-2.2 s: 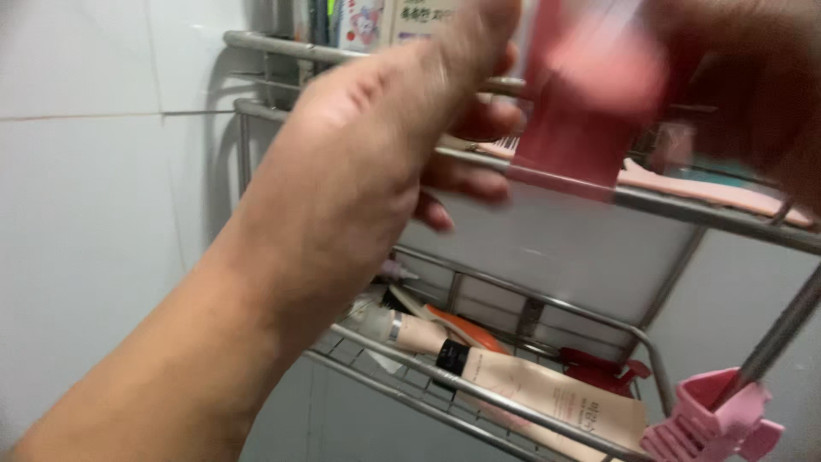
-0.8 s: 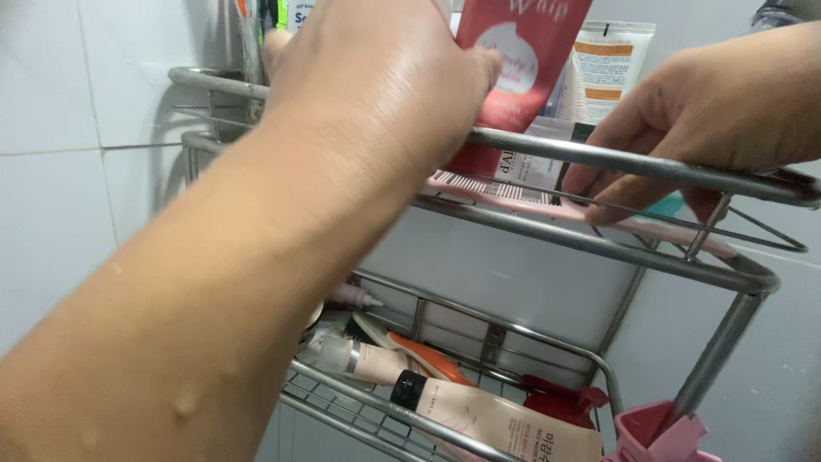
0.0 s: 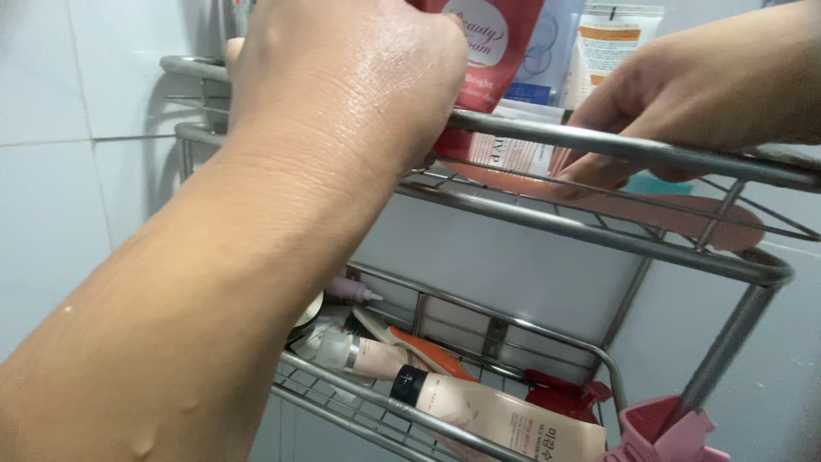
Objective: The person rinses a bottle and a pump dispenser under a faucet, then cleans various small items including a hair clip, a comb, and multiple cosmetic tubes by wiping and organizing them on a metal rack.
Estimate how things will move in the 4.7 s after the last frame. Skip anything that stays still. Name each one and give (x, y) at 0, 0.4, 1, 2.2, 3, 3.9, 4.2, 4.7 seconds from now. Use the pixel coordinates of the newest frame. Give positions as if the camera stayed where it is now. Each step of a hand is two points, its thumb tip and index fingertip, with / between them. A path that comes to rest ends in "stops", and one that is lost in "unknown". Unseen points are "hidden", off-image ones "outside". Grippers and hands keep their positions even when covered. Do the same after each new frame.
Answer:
red Perfect Whip tube: (485, 41) (489, 47) (521, 55) (524, 61) (501, 62) hidden hidden hidden
pink comb: (597, 199) (785, 51) (721, 57) (751, 48) (697, 18) hidden hidden hidden
left hand: (415, 42)/(423, 30) (443, 46)/(436, 31) (460, 52)/(439, 26) (455, 58)/(428, 71) (450, 68)/(428, 77) unknown
right hand: (579, 167)/(587, 164) (655, 15)/(650, 46) outside (605, 37)/(631, 41) (611, 43)/(633, 27) (377, 386)/(404, 254) unknown

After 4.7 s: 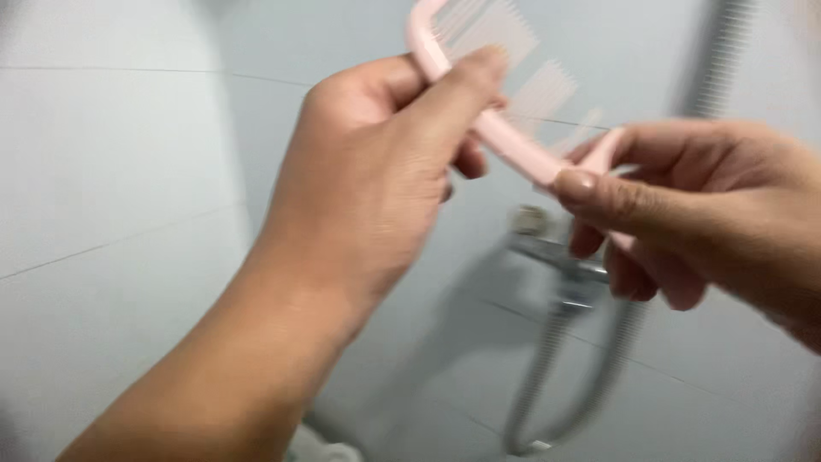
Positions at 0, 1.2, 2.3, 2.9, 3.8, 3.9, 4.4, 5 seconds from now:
pink comb: (552, 167) outside hidden hidden hidden hidden hidden hidden
peach tube with clear cap: hidden hidden hidden hidden outside outside outside (556, 433)
left hand: (497, 62)/(504, 135) outside outside outside outside outside unknown
right hand: (582, 179)/(591, 195) outside outside outside outside outside outside (530, 421)/(558, 418)

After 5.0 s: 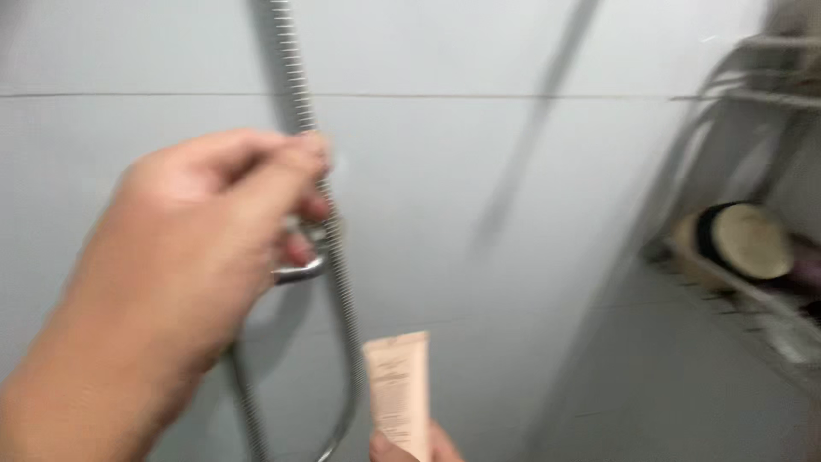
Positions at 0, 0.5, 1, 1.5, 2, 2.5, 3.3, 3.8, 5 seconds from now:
peach tube with clear cap: (400, 411) outside (259, 423) (265, 417) (245, 390) (246, 391) (289, 419) (303, 428) (253, 413)
chrome faucet lever: (275, 229) (275, 229) (272, 221) (237, 213) (140, 226) stops
left hand: (327, 158)/(330, 182) (257, 240)/(281, 276) (285, 213)/(315, 245) (271, 190)/(298, 217) (280, 385)/(279, 397) (271, 393)/(273, 382) (235, 360)/(260, 376) (255, 369)/(282, 391) (237, 399)/(243, 393)
right hand: (375, 433)/(398, 402) outside (282, 394)/(237, 440) (281, 370)/(243, 410) (299, 375)/(262, 430) (300, 390)/(277, 425) (317, 398)/(296, 457) (336, 418)/(320, 455) (266, 403)/(275, 423)

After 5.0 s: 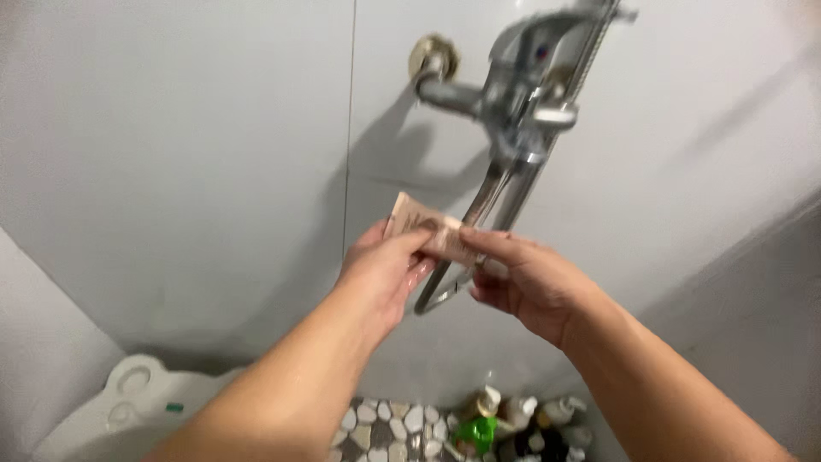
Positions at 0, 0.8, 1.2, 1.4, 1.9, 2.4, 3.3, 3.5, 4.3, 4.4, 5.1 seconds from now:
peach tube with clear cap: (439, 237) (428, 239) (425, 232) (443, 222) (456, 236) (444, 237) (469, 268) (478, 262) (429, 260) (442, 263) (466, 300)
left hand: (428, 221)/(421, 220) (449, 227)/(430, 220) (438, 222)/(438, 238) (443, 211)/(459, 232) (436, 203)/(463, 230) (451, 232)/(460, 229) (439, 221)/(456, 231) (460, 241)/(469, 226) (399, 238)/(407, 246) (393, 245)/(380, 250) (461, 295)/(443, 227)
right hand: (462, 230)/(458, 251) (457, 268)/(445, 268) (465, 269)/(450, 293) (469, 250)/(455, 285) (455, 263)/(465, 269) (449, 272)/(464, 255) (476, 304)/(489, 292) (484, 290)/(498, 283) (430, 269)/(446, 248) (435, 256)/(449, 238) (472, 212)/(455, 240)

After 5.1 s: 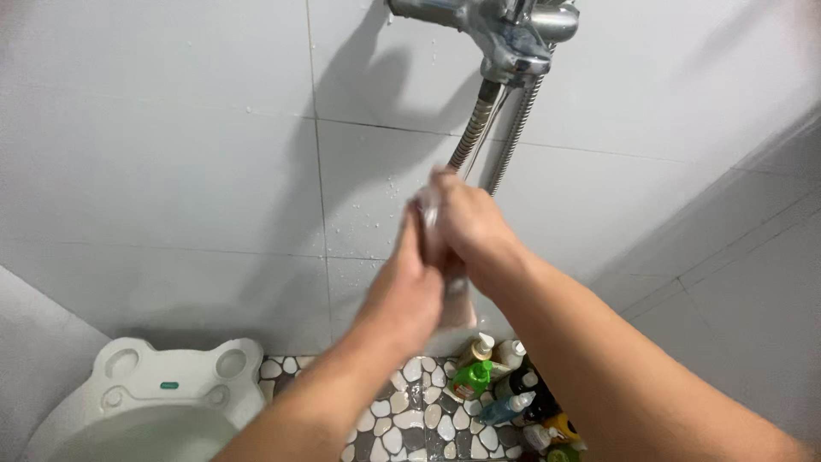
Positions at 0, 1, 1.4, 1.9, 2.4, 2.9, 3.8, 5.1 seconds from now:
peach tube with clear cap: (446, 263) (434, 253) (424, 186) (458, 234) (526, 227) outside hidden hidden
left hand: (441, 257)/(418, 186) (422, 166)/(444, 194) (409, 139)/(446, 178) (495, 41)/outside (651, 49)/outside unknown
right hand: (448, 169)/(432, 203) (444, 199)/(419, 238) (437, 162)/(428, 234) (462, 182)/(450, 241) (518, 243)/(530, 254) unknown

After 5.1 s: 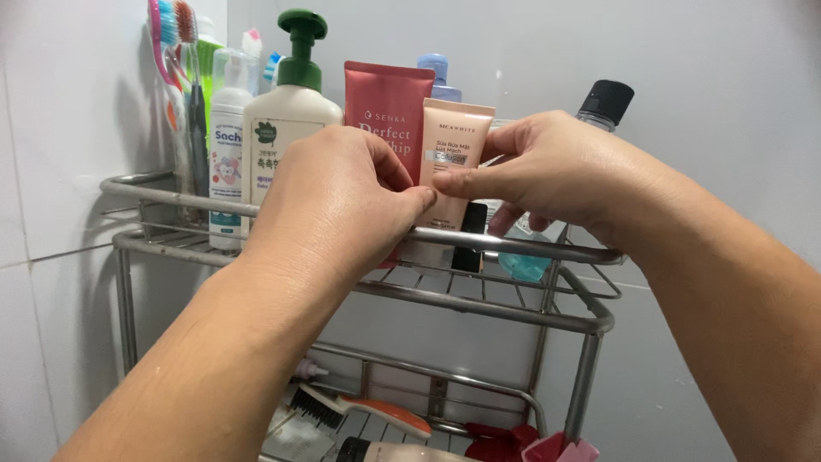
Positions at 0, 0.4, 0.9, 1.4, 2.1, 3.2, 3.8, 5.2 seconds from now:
peach tube with clear cap: (446, 180) (448, 179) (451, 180) (431, 177) (425, 178) (414, 215) (414, 215) hidden
white and orange brush with black bristles: (359, 409) (359, 409) (359, 409) (359, 409) (359, 409) (349, 369) (303, 346) hidden
left hand: (429, 192)/(404, 193) (431, 191)/(405, 188) (432, 198)/(406, 193) (416, 184)/(394, 169) (407, 185)/(384, 162) (317, 400)/(319, 389) (260, 358)/(271, 366) unknown
right hand: (439, 180)/(457, 182) (442, 173)/(457, 181) (442, 179)/(459, 186) (433, 177)/(446, 179) (434, 173)/(455, 165) (364, 372)/(371, 352) (317, 351)/(324, 362) unknown

